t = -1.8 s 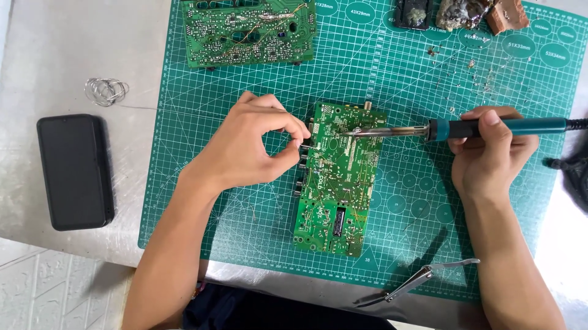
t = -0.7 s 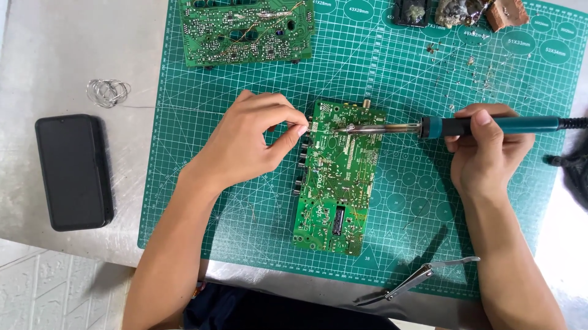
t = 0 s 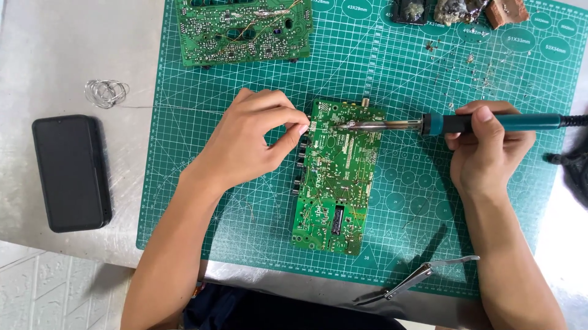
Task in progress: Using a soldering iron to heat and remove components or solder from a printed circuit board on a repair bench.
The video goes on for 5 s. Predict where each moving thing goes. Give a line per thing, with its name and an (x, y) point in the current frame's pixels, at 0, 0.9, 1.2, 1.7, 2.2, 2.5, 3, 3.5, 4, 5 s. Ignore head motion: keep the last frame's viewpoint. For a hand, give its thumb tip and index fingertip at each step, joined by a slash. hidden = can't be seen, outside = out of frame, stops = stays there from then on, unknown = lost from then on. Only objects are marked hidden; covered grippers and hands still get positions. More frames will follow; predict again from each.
teal and black soldering iron: (451, 124) (451, 126) (456, 132) (463, 132) (465, 127) stops
coil of solder wire: (107, 93) (107, 92) (110, 91) (109, 94) (112, 94) (118, 95) (122, 97) (126, 94) (134, 94) (134, 99)
left hand: (303, 130)/(308, 132) (304, 129)/(307, 133) (305, 137)/(308, 141) (305, 142)/(306, 149) (307, 142)/(308, 149) (311, 142)/(311, 148) (312, 142)/(311, 149) (311, 139)/(309, 149) (317, 140)/(315, 147) (322, 145)/(324, 147)
right hand: (479, 108)/(464, 117) (483, 109)/(466, 117) (483, 112)/(470, 124) (491, 110)/(481, 124) (495, 108)/(481, 123) (496, 108)/(478, 126) (500, 105)/(482, 123) (499, 104)/(483, 122) (497, 105)/(482, 122) (495, 106)/(478, 123)

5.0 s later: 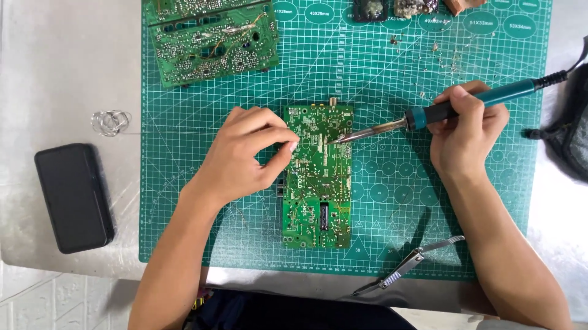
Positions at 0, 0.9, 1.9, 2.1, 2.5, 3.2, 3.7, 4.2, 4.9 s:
teal and black soldering iron: (433, 113) (457, 113) (453, 111) stops
coil of solder wire: (110, 123) (114, 123) (126, 122) (127, 122) (127, 123) (143, 121) (160, 128) stops
left hand: (294, 145)/(296, 147) (294, 143)/(301, 144) (298, 143)/(302, 142) (298, 143)/(302, 142) (298, 143)/(302, 142) (315, 158)/(317, 157) (322, 161)/(333, 160) (317, 154)/(334, 149) (318, 152)/(325, 150)
right hand: (456, 89)/(443, 108) (486, 89)/(473, 105) (479, 85)/(463, 102) stops

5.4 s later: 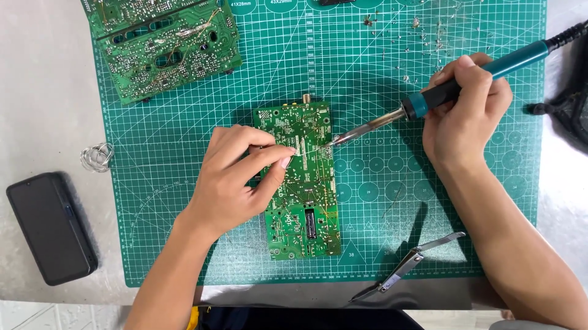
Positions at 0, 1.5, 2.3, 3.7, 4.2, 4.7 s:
teal and black soldering iron: (435, 96) (440, 91) (415, 110) stops
left hand: (287, 158)/(293, 156) (279, 156)/(286, 154) (267, 168)/(271, 175) stops
right hand: (465, 62)/(445, 85) (474, 56)/(451, 81) (437, 78)/(425, 100) stops

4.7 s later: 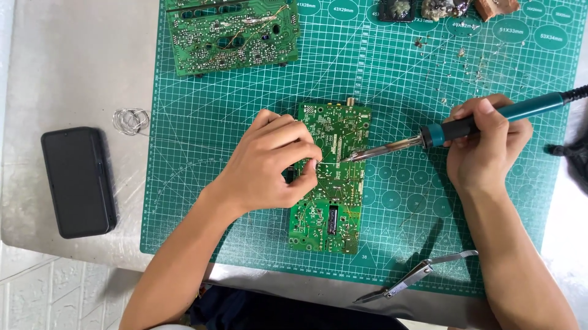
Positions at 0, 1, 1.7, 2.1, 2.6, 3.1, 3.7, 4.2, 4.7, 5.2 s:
teal and black soldering iron: (452, 130) (452, 131) (456, 132) (459, 115) (448, 127) (448, 126) (449, 133) stops
left hand: (315, 159)/(316, 164) (316, 162)/(317, 167) (310, 162)/(312, 173) (245, 167)/(268, 152) (63, 253)/(4, 257) (80, 244)/(5, 224) (208, 177)/(214, 161) (283, 179)/(288, 161) (305, 181)/(307, 174) (307, 176)/(311, 176)
right hand: (484, 102)/(465, 119) (482, 104)/(465, 122) (484, 103)/(492, 111) (487, 100)/(464, 103) (473, 105)/(454, 119) (473, 105)/(454, 117) (474, 107)/(457, 126) stops

